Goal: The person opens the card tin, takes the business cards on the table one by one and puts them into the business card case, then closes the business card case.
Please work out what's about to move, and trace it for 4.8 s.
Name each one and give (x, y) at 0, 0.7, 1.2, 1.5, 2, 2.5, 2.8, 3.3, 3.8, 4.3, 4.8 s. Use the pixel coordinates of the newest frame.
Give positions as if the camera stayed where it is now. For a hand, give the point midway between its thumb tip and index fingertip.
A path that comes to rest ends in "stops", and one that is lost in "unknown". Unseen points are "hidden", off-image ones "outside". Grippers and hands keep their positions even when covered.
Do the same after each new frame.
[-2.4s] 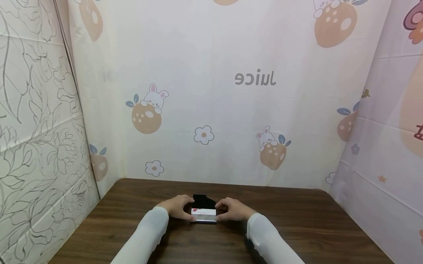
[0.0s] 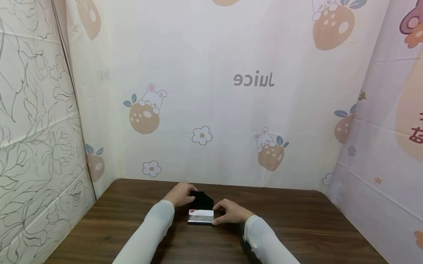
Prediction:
blue and silver business card case: (201, 216) (201, 216) (201, 216) (201, 216) (201, 216) (201, 216) (200, 216) (201, 216) (204, 217) (215, 221) (217, 222)
left hand: (202, 197) (204, 197) (204, 204) (203, 212) (203, 220) (202, 221) (201, 218) (200, 219) (203, 220) (212, 223) unknown
right hand: (219, 218) (219, 218) (219, 216) (219, 217) (219, 218) (219, 218) (218, 217) (217, 218) (219, 219) (230, 223) (233, 224)

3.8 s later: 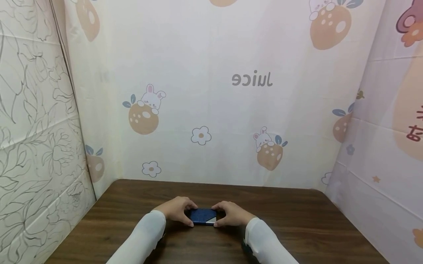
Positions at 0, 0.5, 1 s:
blue and silver business card case: (203, 216) (214, 220) (216, 221)
left hand: (202, 219) (212, 222) unknown
right hand: (219, 219) (229, 222) (232, 223)

